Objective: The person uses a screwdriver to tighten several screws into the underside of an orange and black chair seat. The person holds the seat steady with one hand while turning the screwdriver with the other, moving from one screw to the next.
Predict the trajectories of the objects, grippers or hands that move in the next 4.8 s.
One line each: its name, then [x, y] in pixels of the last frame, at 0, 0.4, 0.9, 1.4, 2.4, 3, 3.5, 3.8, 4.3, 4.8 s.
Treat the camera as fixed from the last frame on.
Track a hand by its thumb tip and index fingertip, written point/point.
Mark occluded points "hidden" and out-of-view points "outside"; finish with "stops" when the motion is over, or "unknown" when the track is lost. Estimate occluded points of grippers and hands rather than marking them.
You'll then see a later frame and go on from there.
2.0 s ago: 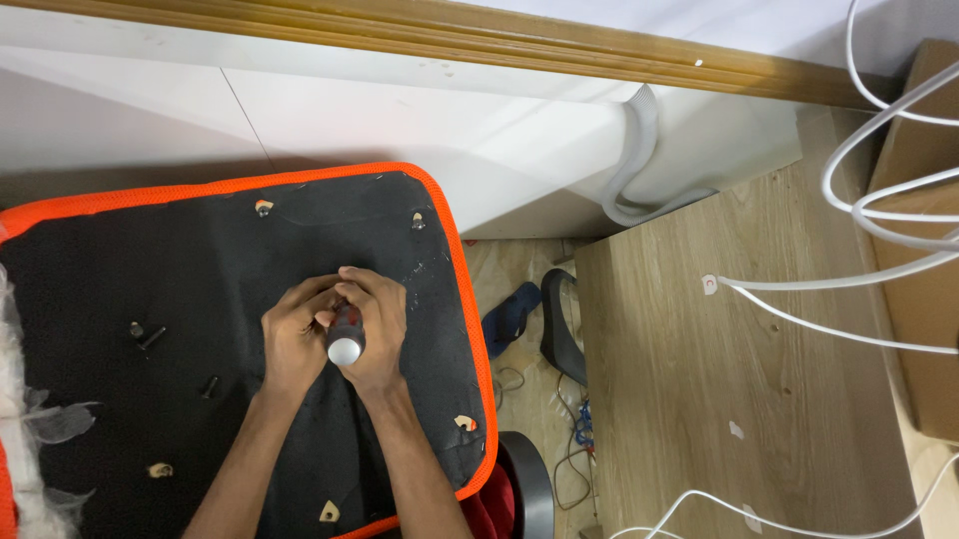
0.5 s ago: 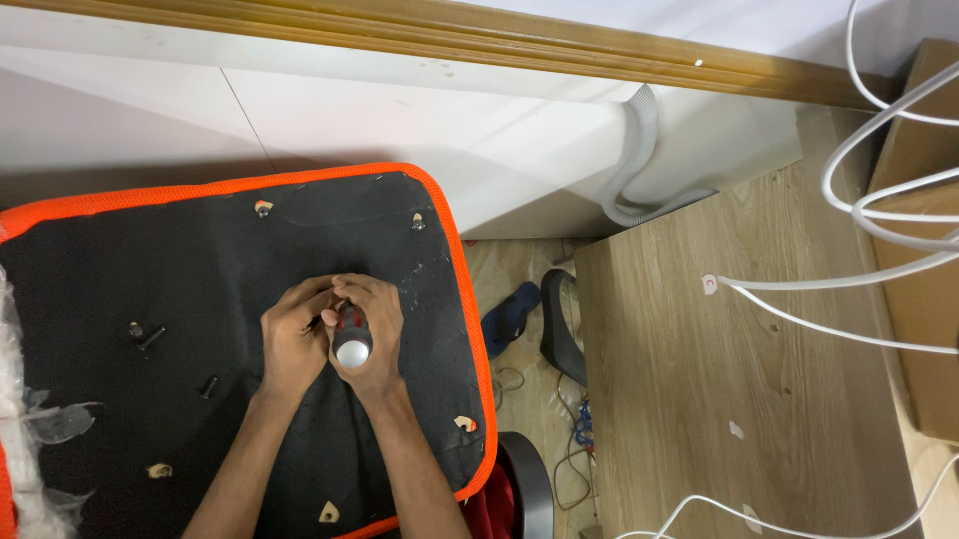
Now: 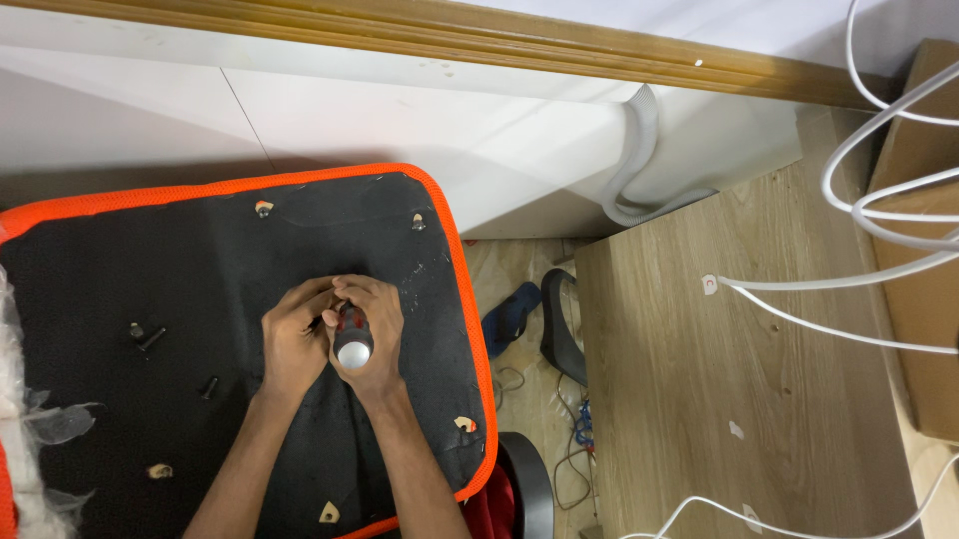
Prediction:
red and black screwdriver: [352, 337] [351, 338] [347, 342] [378, 329] [357, 308] [343, 314] [333, 314] [332, 321] [293, 321] [330, 327]
left hand: [337, 298]/[342, 290] [338, 297]/[341, 291] [355, 303]/[352, 293] [349, 296]/[363, 281] [347, 291]/[347, 280] [349, 293]/[345, 289] [346, 291]/[344, 290] [353, 304]/[354, 286] [343, 297]/[345, 280] [358, 299]/[364, 284]
right hand: [318, 305]/[337, 294] [315, 306]/[335, 292] [318, 308]/[338, 284] [332, 301]/[358, 289] [313, 321]/[336, 255] [318, 312]/[342, 283] [329, 315]/[319, 272] [331, 316]/[340, 287] [313, 338]/[285, 281] [332, 318]/[340, 293]

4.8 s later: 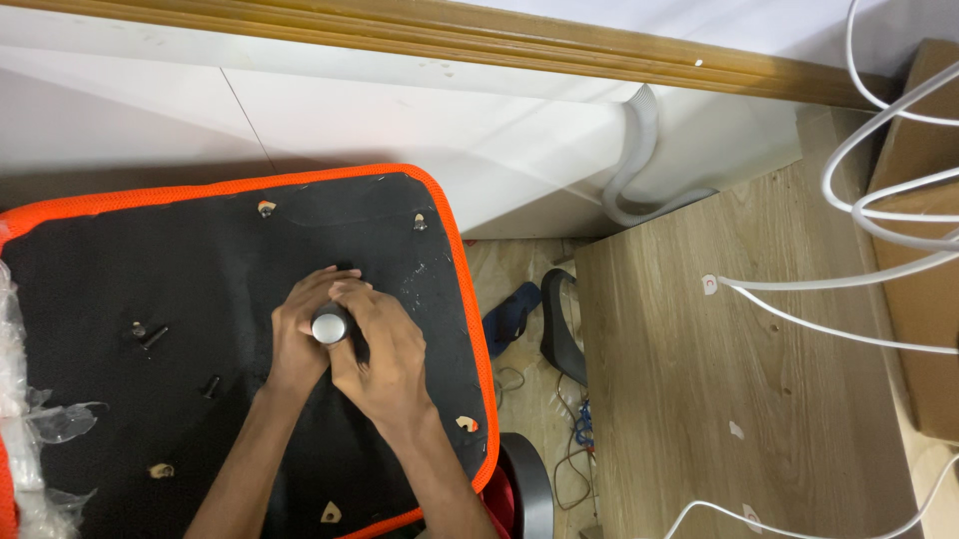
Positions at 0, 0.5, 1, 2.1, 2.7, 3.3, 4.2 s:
red and black screwdriver: [331, 325] [415, 357] [397, 315] [449, 359] [452, 348] [420, 306] [445, 346]
orange and black chair seat: [243, 359] [267, 357] [233, 343] stops
black screw: [211, 386] [211, 386] hidden [309, 381] [366, 400] [325, 335] hidden
left hand: [360, 297]/[366, 283] [368, 317]/[377, 294] [327, 380]/[330, 340] [300, 385]/[305, 367] [355, 407]/[361, 389] [322, 335]/[330, 321] [351, 400]/[368, 383]
right hand: [334, 317]/[341, 291] [378, 341]/[428, 324] [389, 330]/[394, 293] [496, 323]/[463, 319] [500, 322]/[465, 312] [454, 274]/[421, 271] [486, 318]/[448, 311]

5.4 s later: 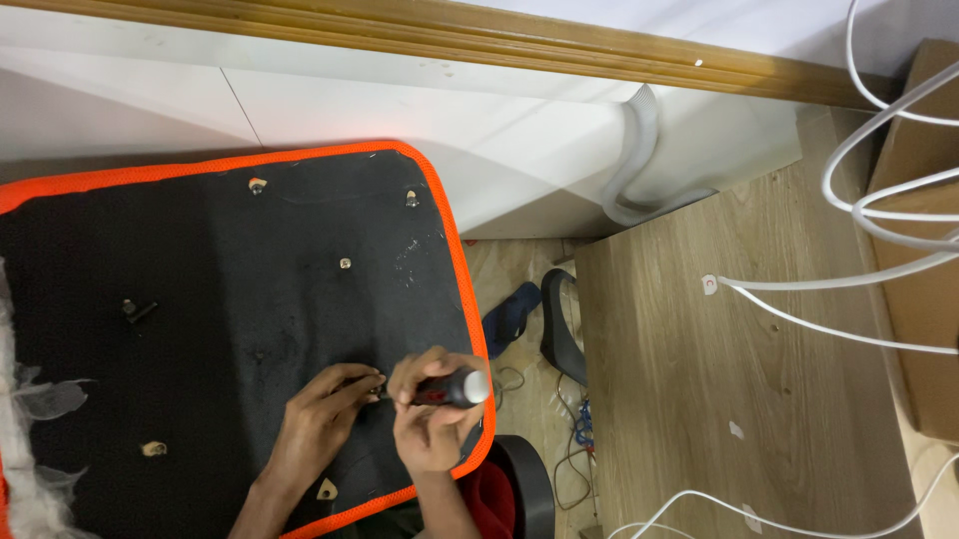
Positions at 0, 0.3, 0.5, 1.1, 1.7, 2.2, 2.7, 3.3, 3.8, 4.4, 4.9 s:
red and black screwdriver: [447, 389] [429, 391] [422, 395] [357, 466] [385, 464] [402, 457] [410, 439] [389, 449] [396, 438] [382, 460] [377, 461]
right hand: [456, 409]/[434, 370] [428, 410]/[407, 368] [416, 423]/[397, 375] [334, 468]/[353, 430] [388, 499]/[359, 461] [360, 498]/[414, 428] [374, 491]/[417, 413] [376, 508]/[353, 423] [369, 480]/[363, 412] [368, 503]/[348, 447] [324, 503]/[361, 441]

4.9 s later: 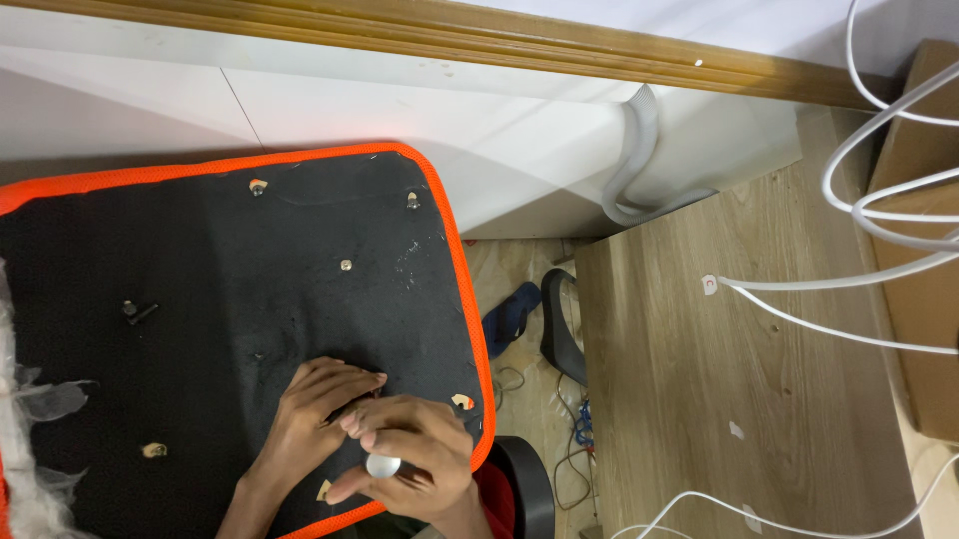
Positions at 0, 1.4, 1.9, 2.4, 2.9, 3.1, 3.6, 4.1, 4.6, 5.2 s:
red and black screwdriver: [382, 460] [374, 454] [349, 465] [344, 436] [323, 390] [331, 379] [354, 385] [428, 357] [426, 316] [425, 334]
orange and black chair seat: [235, 337] [235, 337] [235, 337] [227, 341] [217, 343] [222, 342] stops
left hand: [369, 400]/[375, 384] [368, 401]/[381, 394] [371, 403]/[376, 392] [368, 405]/[370, 388] [346, 388]/[339, 378] [340, 390]/[337, 374] [350, 389]/[351, 372] [348, 382]/[351, 364] [303, 282]/[301, 266] [270, 199]/[246, 168]
right hand: [329, 501]/[367, 440] [352, 465]/[355, 428] [338, 477]/[341, 440] [323, 443]/[337, 407] [297, 405]/[319, 359] [302, 394]/[326, 351] [332, 415]/[361, 347] [425, 376]/[428, 332] [458, 301]/[431, 281] [462, 313]/[421, 299]

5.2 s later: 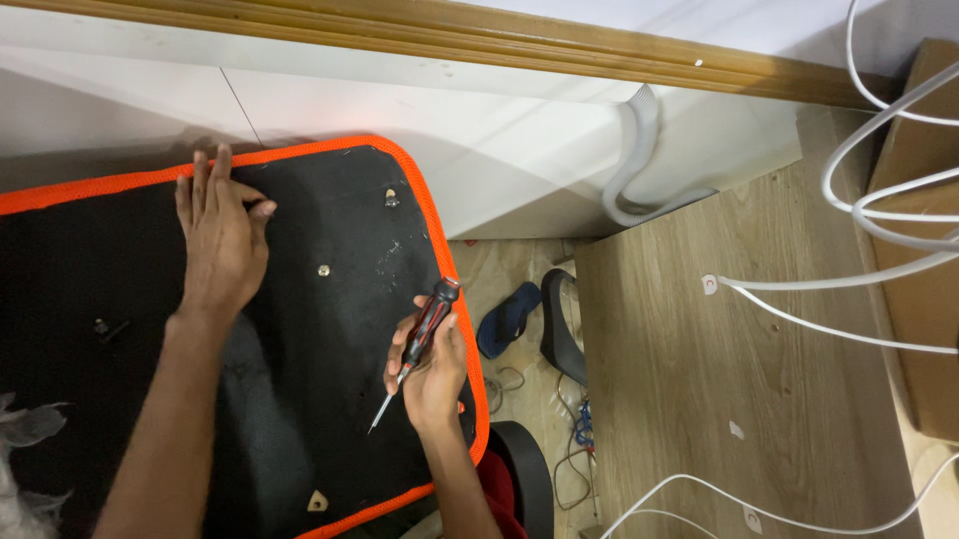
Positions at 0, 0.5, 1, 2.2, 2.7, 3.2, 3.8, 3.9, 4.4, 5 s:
red and black screwdriver: [421, 337] [426, 337] [431, 319] [474, 361] [388, 330] [291, 316] [242, 300] [235, 302] [246, 278] [250, 290]
orange and black chair seat: [222, 344] [243, 374] [252, 384] [309, 365] [309, 365] [319, 364] stops
left hand: [267, 202]/[244, 171] [290, 207]/[280, 202] [299, 246]/[285, 235] [338, 371]/[342, 355] [225, 319]/[230, 305] [254, 308]/[263, 289] [277, 308]/[271, 307] [273, 309]/[266, 312] [267, 298]/[263, 305] [262, 298]/[265, 288]
right hand: [458, 316]/[418, 302] [464, 319]/[424, 302] [470, 306]/[440, 285] [520, 357]/[485, 332] [375, 335]/[386, 304] [252, 315]/[287, 287] [207, 298]/[272, 304] [203, 292]/[267, 303] [246, 295]/[263, 267] [261, 300]/[272, 262]

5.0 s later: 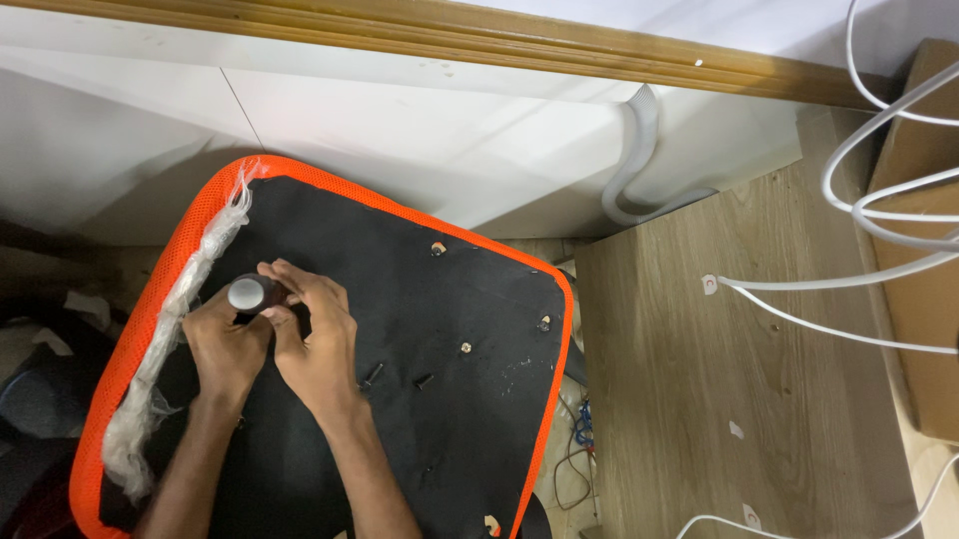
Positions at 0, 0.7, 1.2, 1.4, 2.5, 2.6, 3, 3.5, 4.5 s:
red and black screwdriver: [255, 293] [223, 283] [208, 280] [211, 286] [279, 309] [302, 309] [294, 301] [273, 304] [281, 289]
left hand: [267, 302]/[269, 292] [265, 304]/[269, 299] [252, 299]/[253, 297] [248, 300]/[257, 294] [291, 306]/[296, 291] stops
right hand: [266, 304]/[276, 266] [266, 294]/[273, 287] [255, 294]/[262, 279] [260, 294]/[266, 287] [307, 303]/[305, 287] [316, 305]/[314, 291] [316, 302]/[315, 282] [309, 300]/[307, 280] [315, 300]/[309, 276]

